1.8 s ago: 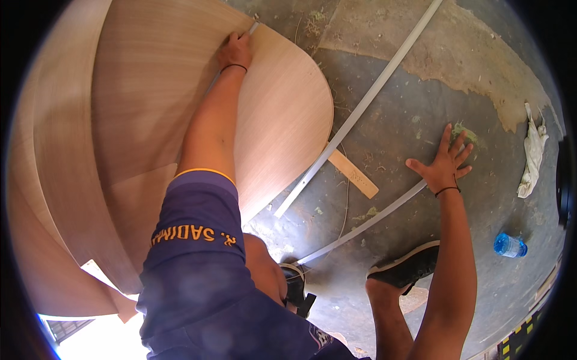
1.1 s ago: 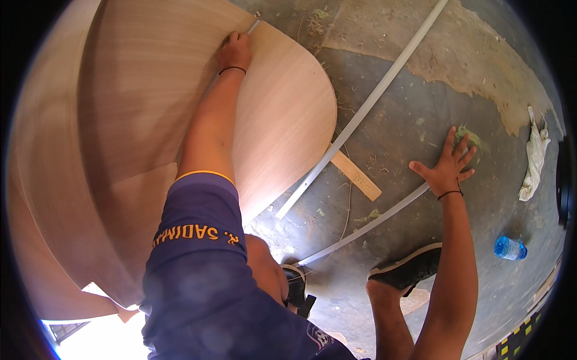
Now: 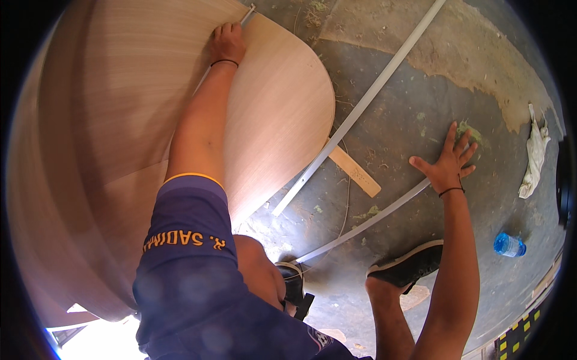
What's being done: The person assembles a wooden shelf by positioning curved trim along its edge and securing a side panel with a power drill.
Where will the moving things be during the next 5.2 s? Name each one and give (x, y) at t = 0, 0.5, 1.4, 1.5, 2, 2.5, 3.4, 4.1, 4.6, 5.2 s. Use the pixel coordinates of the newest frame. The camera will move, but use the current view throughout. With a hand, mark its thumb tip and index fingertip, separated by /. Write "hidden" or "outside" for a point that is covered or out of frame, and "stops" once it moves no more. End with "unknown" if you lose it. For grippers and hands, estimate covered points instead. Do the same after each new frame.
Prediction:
short grey trim strip: (206, 74) (208, 77) (207, 77) (207, 77) (207, 78) (208, 75) (209, 72) (214, 65) (201, 83) (201, 90)
left hand: (236, 32)/(238, 27) (235, 36)/(237, 32) (235, 37)/(241, 30) (236, 37)/(242, 31) (240, 38)/(245, 30) (252, 36)/(249, 32) (254, 31)/(248, 29) (257, 29)/(250, 27) (214, 74)/(212, 73) (222, 74)/(216, 74)

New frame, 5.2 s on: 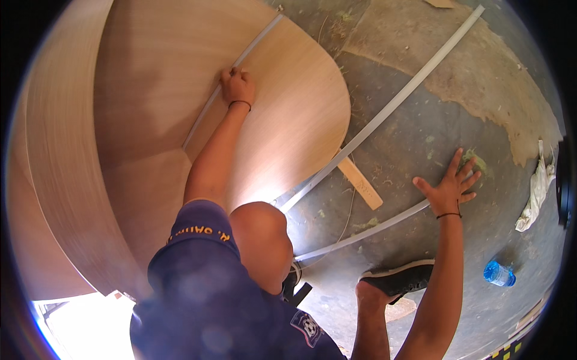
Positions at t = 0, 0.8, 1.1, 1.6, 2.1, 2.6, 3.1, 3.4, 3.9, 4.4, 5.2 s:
short grey trim strip: (223, 83) (225, 73) (223, 75) (224, 75) (228, 67) (228, 66) (227, 68) (224, 70) (230, 66) (224, 72) (222, 74)
left hand: (245, 70)/(239, 69) (191, 141)/(187, 136) (191, 143)/(188, 138) (192, 143)/(188, 138) (192, 140)/(188, 135) (191, 139)/(186, 133) (192, 140)/(189, 139) (191, 138)/(185, 137) (192, 132)/(188, 144) (189, 139)/(190, 142) (193, 138)/(191, 137)

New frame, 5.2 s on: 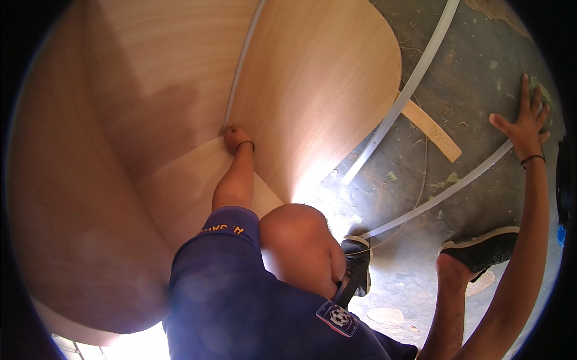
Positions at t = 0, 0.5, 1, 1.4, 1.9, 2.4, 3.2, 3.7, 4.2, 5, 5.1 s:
short grey trim strip: (243, 55) (247, 39) (245, 45) (245, 50) hidden hidden hidden hidden hidden hidden hidden
long grey trim strip: (415, 79) (415, 79) (415, 79) (415, 79) (415, 79) (432, 78) (399, 118) (257, 279) (252, 298) (296, 264) (302, 263)
left hand: (230, 125)/(229, 125) (230, 118)/(227, 121) (278, 27)/(257, 28) (281, 27)/(260, 26) (356, 86)/(331, 63) (331, 194)/(318, 170) (354, 217)/(344, 192) (269, 270)/(252, 259) (264, 265)/(257, 262) (271, 260)/(264, 259) (271, 259)/(264, 258)

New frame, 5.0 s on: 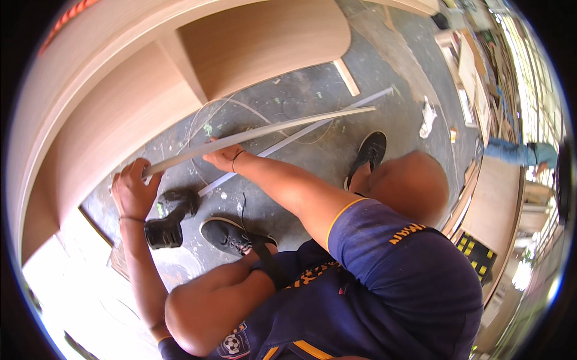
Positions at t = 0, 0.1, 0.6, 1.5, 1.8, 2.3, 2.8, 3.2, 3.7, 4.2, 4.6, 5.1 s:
long grey trim strip: (248, 135) (253, 137) (228, 149) (213, 144) (241, 133) (228, 133) (224, 136) (208, 143) (205, 143) (208, 143) (217, 135) (206, 123)
left hand: (158, 172)/(147, 168) (157, 173)/(145, 168) (157, 177)/(145, 170) (139, 176)/(131, 168) (145, 169)/(136, 161) (149, 163)/(137, 153) (146, 168)/(137, 159) (149, 164)/(140, 153) (150, 163)/(142, 154) (148, 165)/(141, 156) (153, 160)/(144, 151) (144, 152)/(137, 142)
right hand: (207, 159)/(206, 156) (204, 161)/(204, 158) (205, 161)/(208, 158) (219, 163)/(218, 160) (229, 188)/(226, 189) unknown

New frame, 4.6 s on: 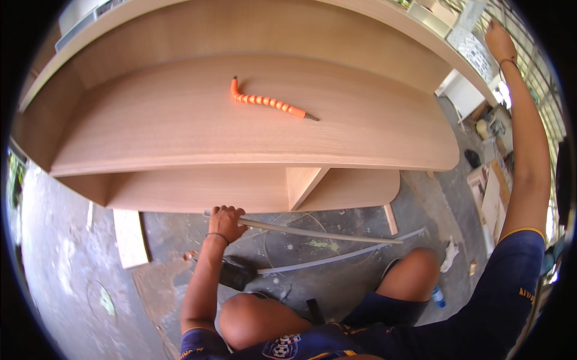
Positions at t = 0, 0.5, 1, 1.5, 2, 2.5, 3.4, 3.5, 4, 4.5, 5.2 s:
long grey trim strip: (305, 232) (287, 226) (300, 205) (273, 179) (235, 202) (237, 198) (238, 172) (241, 169) (238, 164) (246, 159) (246, 159)
left hand: (246, 226)/(242, 215) (244, 216)/(242, 206) (271, 216)/(265, 207) (184, 235)/(175, 224) (113, 264)/(109, 260) (91, 275)/(84, 266) (109, 238)/(104, 221) (111, 245)/(106, 229) (101, 232)/(110, 237) (96, 217)/(100, 215) (84, 304)/(86, 311)
right hand: (490, 27)/(492, 25) (422, 141)/(423, 132) (370, 188)/(366, 191) (309, 220)/(310, 218) (217, 240)/(218, 228) (187, 234)/(192, 225) (202, 188)/(208, 183) (204, 187)/(211, 181) (158, 186)/(162, 187) (91, 233)/(91, 228) (152, 147)/(153, 145)

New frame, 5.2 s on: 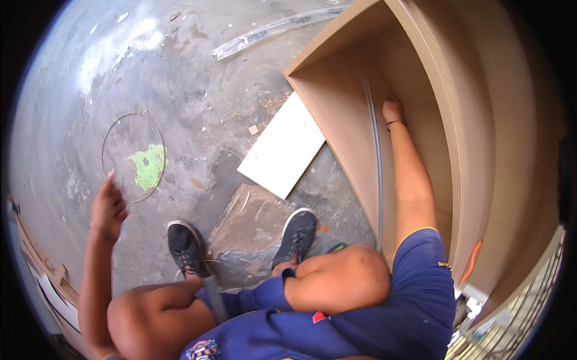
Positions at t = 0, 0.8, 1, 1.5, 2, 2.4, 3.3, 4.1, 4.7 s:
long grey trim strip: (379, 162) (379, 162) (379, 162) (379, 162) (377, 163) (387, 168) (415, 129) (411, 131) (410, 129)
left hand: (113, 174)/(111, 191) (104, 255)/(112, 272) (107, 257)/(115, 273) (110, 248)/(115, 265) (122, 200)/(123, 217) (140, 178)/(137, 196) (126, 209)/(133, 217) (120, 208)/(124, 224) (119, 209)/(125, 220)
right hand: (385, 98)/(384, 93) (366, 64)/(373, 63) (367, 68)/(374, 68) (367, 77)/(363, 72) (375, 162)/(383, 150) (386, 178)/(390, 169) (414, 139)/(418, 133) (407, 142)/(412, 136) (407, 141)/(410, 136)

